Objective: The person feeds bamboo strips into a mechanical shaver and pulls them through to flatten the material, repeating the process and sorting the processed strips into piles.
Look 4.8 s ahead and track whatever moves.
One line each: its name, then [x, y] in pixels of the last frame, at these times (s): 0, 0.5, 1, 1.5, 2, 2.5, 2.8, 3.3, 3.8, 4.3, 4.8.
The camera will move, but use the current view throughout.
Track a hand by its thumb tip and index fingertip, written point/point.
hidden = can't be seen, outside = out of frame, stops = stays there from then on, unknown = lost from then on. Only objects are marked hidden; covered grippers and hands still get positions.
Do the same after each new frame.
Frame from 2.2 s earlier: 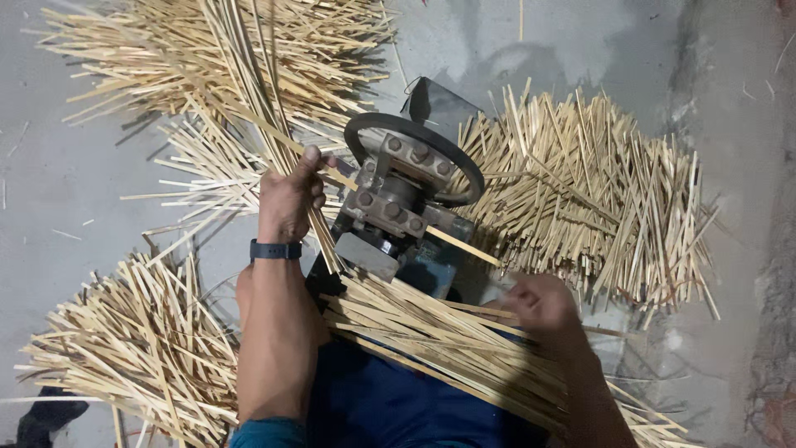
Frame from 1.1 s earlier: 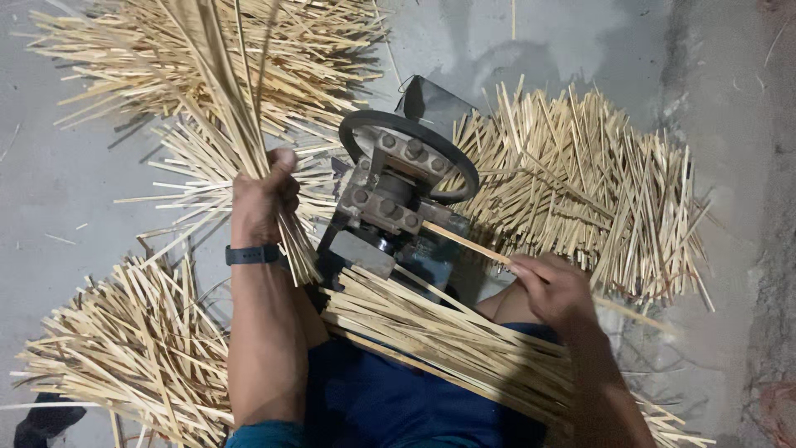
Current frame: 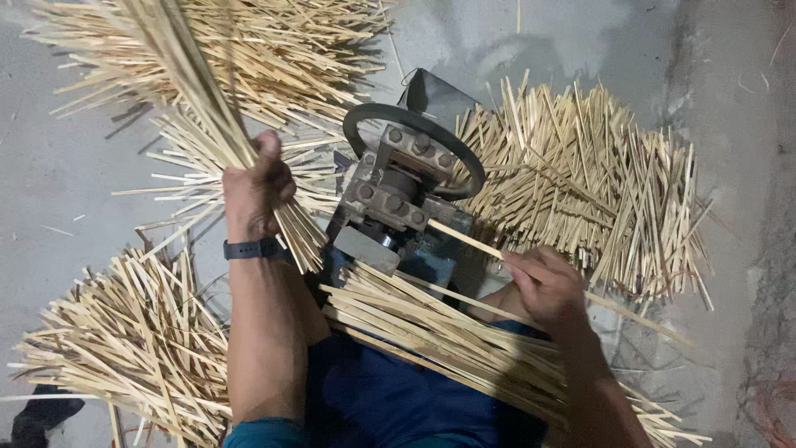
bundle of shaved bamboo strips: [221, 124] [269, 121] [247, 118] [130, 145] [175, 118] [189, 124] [225, 121] [250, 121] [186, 123] [259, 118] [192, 115]
bamboo strip: [560, 284] [250, 109] hidden hidden hidden hidden hidden hidden hidden hidden hidden
bamboo strip: [479, 305] [496, 306] [549, 277] [641, 332] hidden hidden hidden hidden hidden hidden hidden
bamboo strip: hidden hidden hidden hidden hidden [544, 294] [543, 268] [238, 103] hidden hidden hidden
bamboo strip: hidden hidden hidden hidden hidden [486, 298] [486, 298] [503, 306] [556, 289] [430, 219] hidden
left hand: [273, 137]/[275, 144] [310, 137]/[313, 152] [277, 128]/[294, 142] [168, 150]/[186, 162] [232, 135]/[241, 148] [237, 133]/[244, 143] [283, 142]/[278, 146] [291, 136]/[294, 141] [234, 138]/[242, 150] [308, 144]/[305, 144] [246, 127]/[261, 137]
right hand: [510, 264]/[504, 258] [478, 303]/[476, 290] [563, 288]/[566, 279] [663, 328]/[669, 330] [510, 323]/[514, 309] [560, 296]/[555, 294] [537, 276]/[548, 266] [487, 307]/[484, 300] [587, 304]/[583, 294] [514, 283]/[519, 263] [547, 301]/[541, 306]

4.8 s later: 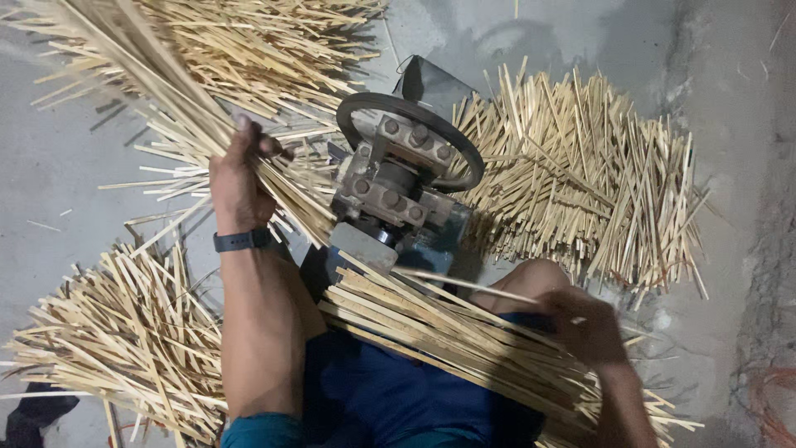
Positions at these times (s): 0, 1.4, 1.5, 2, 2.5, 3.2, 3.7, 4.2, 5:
bundle of shaved bamboo strips: [187, 106] [59, 161] [154, 173] outside [19, 221] [14, 310] [569, 204] [644, 397] [643, 377]
bundle of flat bamboo strips: [448, 339] [448, 339] [448, 339] [448, 339] [448, 339] [448, 339] [415, 332] [408, 313] [456, 303]
thin pale bamboo strip: hidden [273, 230] [303, 251] [309, 257] [366, 308] hidden hidden hidden hidden
left hand: [243, 119]/[258, 129] [217, 203]/[189, 189] [274, 226]/[250, 211] [62, 177]/[93, 175] [114, 243]/[118, 225] [149, 319]/[165, 320] [433, 387]/[403, 278] [406, 319]/[416, 294] [419, 319]/[438, 274]
right hand: [548, 299]/[542, 304] [438, 301]/[441, 275] [374, 304]/[375, 269] [472, 278]/[449, 265] [546, 234]/[523, 239] [373, 310]/[374, 247] [532, 303]/[534, 293] [594, 364]/[601, 392] [457, 298]/[458, 284]

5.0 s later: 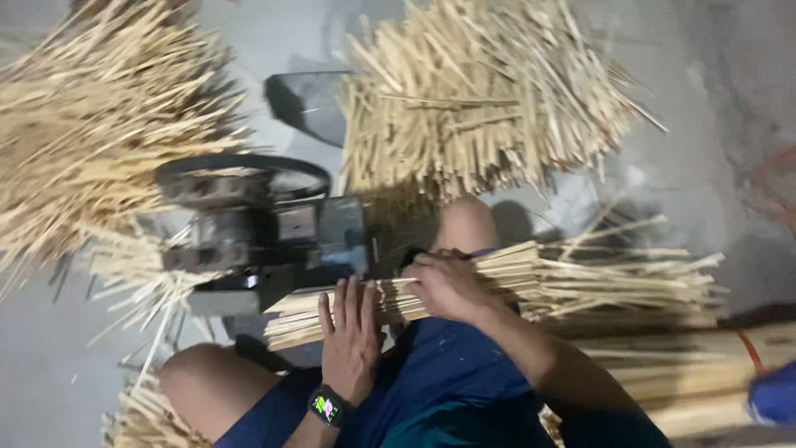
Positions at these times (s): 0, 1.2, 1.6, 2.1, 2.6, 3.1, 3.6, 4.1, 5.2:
bundle of flat bamboo strips: [404, 296] [363, 326] stops
bundle of shaved bamboo strips: hidden [79, 237] [36, 243] [101, 239] [44, 258] [75, 250] [95, 239] [80, 253] [46, 257]
bamboo strip: hidden hidden [465, 240] [331, 224] [67, 256] hidden hidden hidden hidden
bamboo strip: hidden hidden hidden hidden hidden [451, 223] [43, 236] hidden hidden
left hand: [377, 327]/[367, 281] [146, 229]/[165, 227] [77, 263]/[95, 243] [150, 231]/[164, 230] [87, 250]/[119, 232] [125, 233]/[151, 232] [131, 229]/[163, 222] [118, 240]/[146, 235] [90, 249]/[126, 238]
right hand: [408, 288]/[407, 273] [425, 284]/[427, 278] [490, 236]/[495, 244] [430, 243]/[433, 235] [465, 268]/[471, 266] [439, 232]/[440, 226] [439, 272]/[438, 269] [408, 234]/[401, 223] [474, 231]/[470, 221]

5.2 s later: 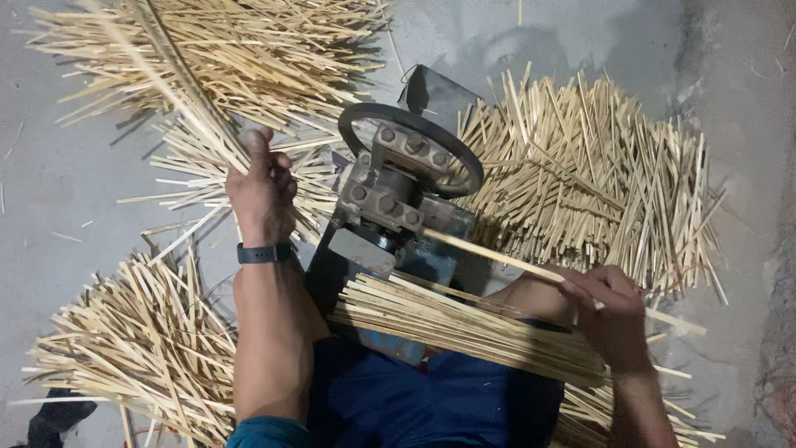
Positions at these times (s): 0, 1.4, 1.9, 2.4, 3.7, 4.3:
bundle of shaved bamboo strips: [205, 118] [239, 130] [242, 121] [229, 124] [260, 118] [190, 117]
bamboo strip: hidden [497, 248] [211, 103] hidden hidden hidden
bamboo strip: hidden hidden hidden [499, 299] [345, 175] hidden
left hand: [250, 132]/[270, 137] [287, 140]/[288, 144] [286, 133]/[303, 146] [267, 135]/[277, 143] [296, 137]/[303, 146] [231, 135]/[253, 136]
right hand: [569, 285]/[567, 275] [524, 260]/[523, 254] [507, 313]/[507, 310] [534, 273]/[537, 267] [508, 284]/[507, 268] [514, 315]/[517, 312]

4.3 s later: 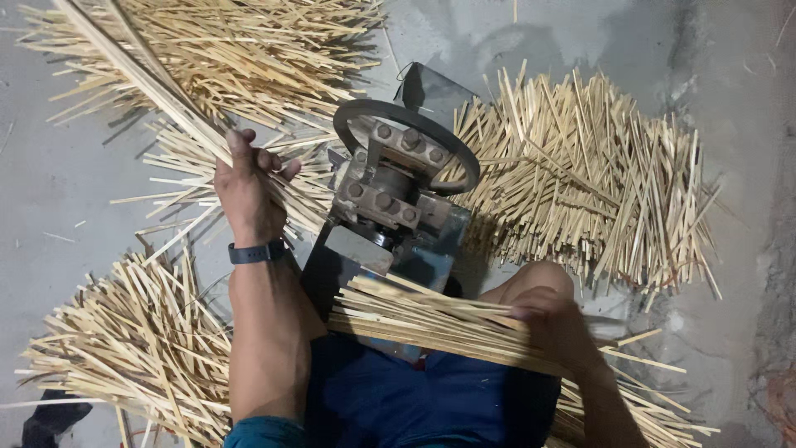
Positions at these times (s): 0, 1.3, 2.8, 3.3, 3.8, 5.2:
bundle of shaved bamboo strips: [187, 118] [203, 112] [251, 117] [224, 115] [236, 121] [264, 119]
bamboo strip: hidden hidden [516, 260] [185, 105] hidden hidden
bamboo strip: hidden hidden [483, 315] [512, 301] [456, 231] hidden
left hand: [228, 136]/[250, 137] [244, 131]/[261, 141] [299, 137]/[294, 141] [255, 128]/[272, 137] [275, 135]/[278, 143] [297, 134]/[300, 149]
right hand: [512, 316]/[515, 312] [532, 276]/[535, 267] [519, 272]/[522, 260] [520, 301]/[516, 306] [511, 262]/[511, 253] [500, 306]/[500, 302]

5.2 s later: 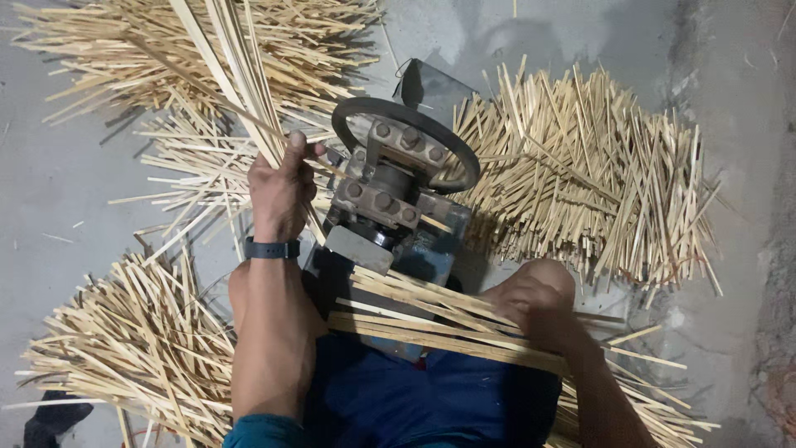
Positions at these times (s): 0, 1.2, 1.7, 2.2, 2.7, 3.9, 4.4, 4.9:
bundle of shaved bamboo strips: [261, 118] [225, 115] [197, 107] [249, 112] [210, 105] [194, 116] [261, 113] [195, 117]
bamboo strip: hidden hidden [519, 292] [483, 244] [174, 98] hidden hidden hidden
bamboo strip: hidden hidden hidden hidden hidden [556, 268] [199, 99] hidden
bamboo strip: hidden hidden hidden hidden hidden hidden [496, 324] [552, 272]
left hand: [295, 134]/[298, 149] [263, 134]/[272, 141] [243, 132]/[252, 142] [296, 139]/[291, 145] [255, 130]/[267, 140] [243, 128]/[254, 144] [294, 130]/[296, 141] [242, 130]/[246, 140]
right hand: [500, 304]/[500, 300] [514, 307]/[512, 308] [541, 296]/[539, 310] [506, 262]/[506, 257] [528, 298]/[523, 293] [534, 264]/[535, 263] [480, 318]/[478, 314] [539, 271]/[537, 267]

